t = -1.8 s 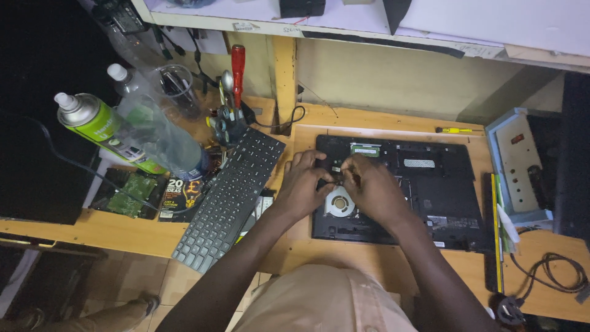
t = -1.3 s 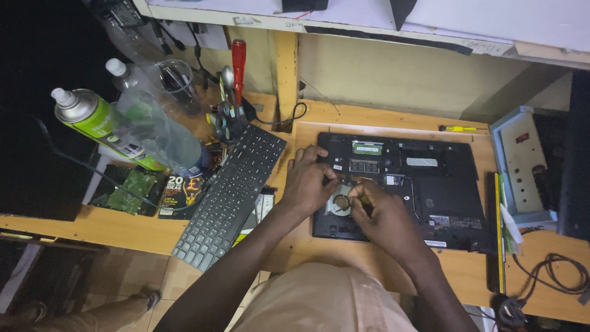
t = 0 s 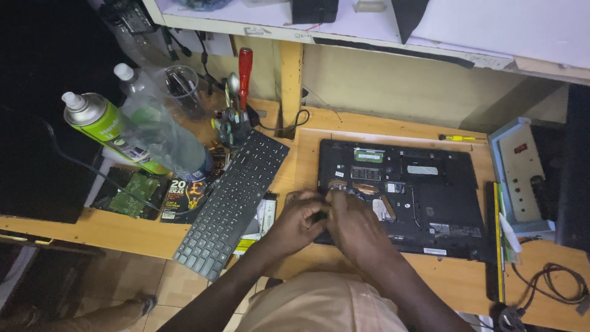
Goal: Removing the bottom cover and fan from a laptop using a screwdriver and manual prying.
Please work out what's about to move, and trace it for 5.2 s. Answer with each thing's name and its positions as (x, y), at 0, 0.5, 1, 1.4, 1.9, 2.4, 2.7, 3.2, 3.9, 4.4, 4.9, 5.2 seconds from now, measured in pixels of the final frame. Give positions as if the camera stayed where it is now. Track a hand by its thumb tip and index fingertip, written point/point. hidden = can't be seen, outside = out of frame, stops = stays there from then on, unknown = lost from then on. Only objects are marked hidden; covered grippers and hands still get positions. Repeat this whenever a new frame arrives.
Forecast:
small screwdriver with translucent yellow handle: hidden (342, 213) (340, 214) (351, 211) (365, 207) (378, 209) (383, 217) (390, 220) (379, 224) (372, 218) stops
left hand: (328, 220)/(332, 210) (331, 214)/(328, 216) (330, 206)/(323, 212) (331, 214)/(327, 209) (336, 217)/(333, 212) (336, 227)/(346, 209) (335, 227)/(345, 212) (336, 225)/(336, 211) (334, 217)/(337, 214) (336, 221)/(335, 208) (340, 218)/(329, 212) (341, 216)/(325, 211)
right hand: (333, 212)/(332, 199) (335, 206)/(338, 205) (335, 207)/(339, 204) (331, 204)/(333, 210) (355, 201)/(356, 193) (366, 202)/(362, 189) (370, 212)/(367, 216) (373, 214)/(372, 219) (366, 220)/(361, 218) (371, 220)/(372, 209) (368, 225)/(371, 218) (367, 227)/(370, 222)

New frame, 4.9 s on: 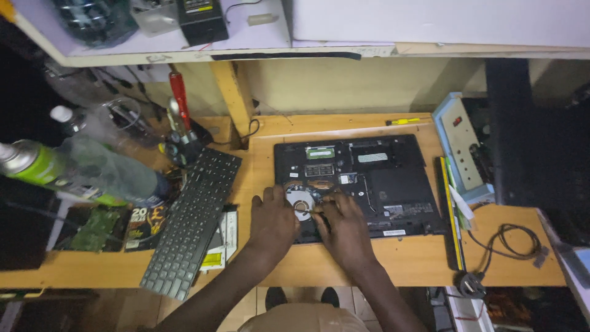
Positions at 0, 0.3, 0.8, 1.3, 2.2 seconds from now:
left hand: (293, 216)/(283, 212) (292, 213)/(278, 212) (287, 219)/(288, 223) (284, 229)/(284, 222) (292, 227)/(282, 213)
right hand: (317, 217)/(319, 211) (316, 220)/(319, 215) (319, 223)/(321, 219) (303, 263)/(309, 238) (304, 255)/(309, 226)

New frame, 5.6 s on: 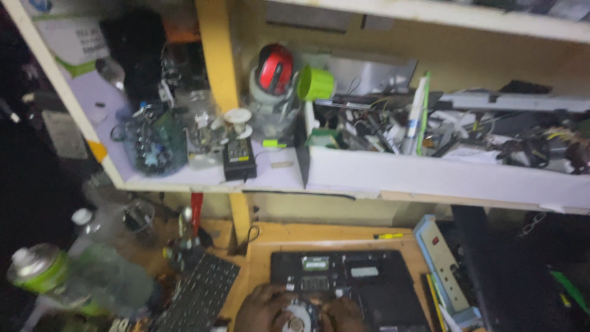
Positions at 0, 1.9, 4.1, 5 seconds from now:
piece of white paper: hidden hidden (451, 208) (320, 305)
left hand: (291, 315)/(294, 294) (283, 297)/(284, 308) unknown

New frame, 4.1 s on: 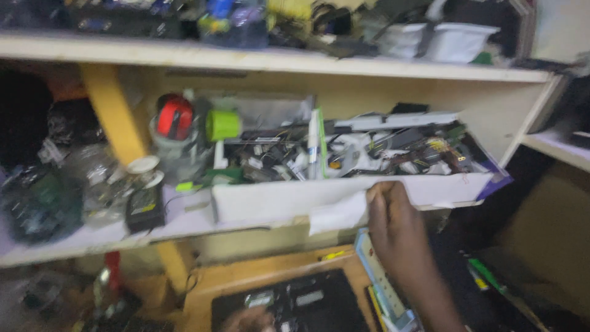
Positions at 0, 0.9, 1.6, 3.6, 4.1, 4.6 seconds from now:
piece of white paper: (338, 214) outside (252, 320) hidden hidden outside
small dark electronic component: hidden hidden (250, 320) hidden hidden outside
right hand: (377, 197)/(372, 198) (249, 331)/outside (263, 320)/(261, 323) unknown

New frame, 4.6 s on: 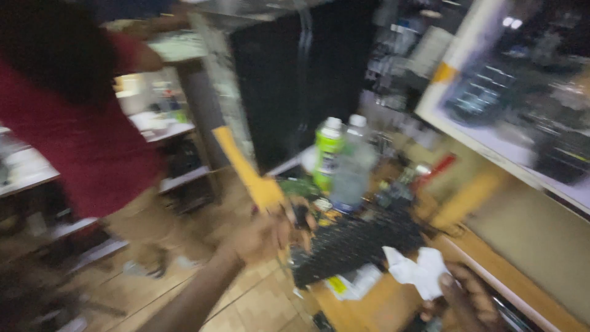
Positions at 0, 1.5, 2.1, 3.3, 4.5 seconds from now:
silver laptop cooling fan: outside outside outside outside (447, 316)
piece of white paper: (417, 270) outside hidden hidden hidden
left hand: (284, 210)/(294, 212) outside unknown
right hand: (452, 290)/(446, 272) outside unknown

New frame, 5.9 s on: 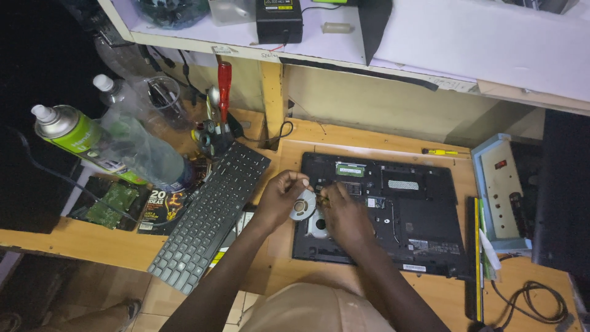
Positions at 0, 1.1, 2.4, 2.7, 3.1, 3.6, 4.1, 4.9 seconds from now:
silver laptop cooling fan: (301, 206) (510, 274) (522, 276) stops
small screwdriver with translucent yellow handle: (324, 197) hidden (479, 255) (476, 255) (474, 254) (462, 220) (472, 218) hidden
left hand: (306, 182)/(309, 181) (419, 240)/(422, 228) (324, 215)/(309, 197) (312, 209)/(299, 194) (314, 210)/(298, 197) (350, 178)/(339, 150) (348, 187)/(339, 154) (349, 186)/(347, 154)
right hand: (327, 210)/(322, 196) (525, 281)/(521, 279) (449, 241)/(469, 257) (458, 238)/(465, 270) (459, 240)/(469, 264) (434, 209)/(456, 227) (452, 207)/(455, 236) (400, 211)/(413, 201)

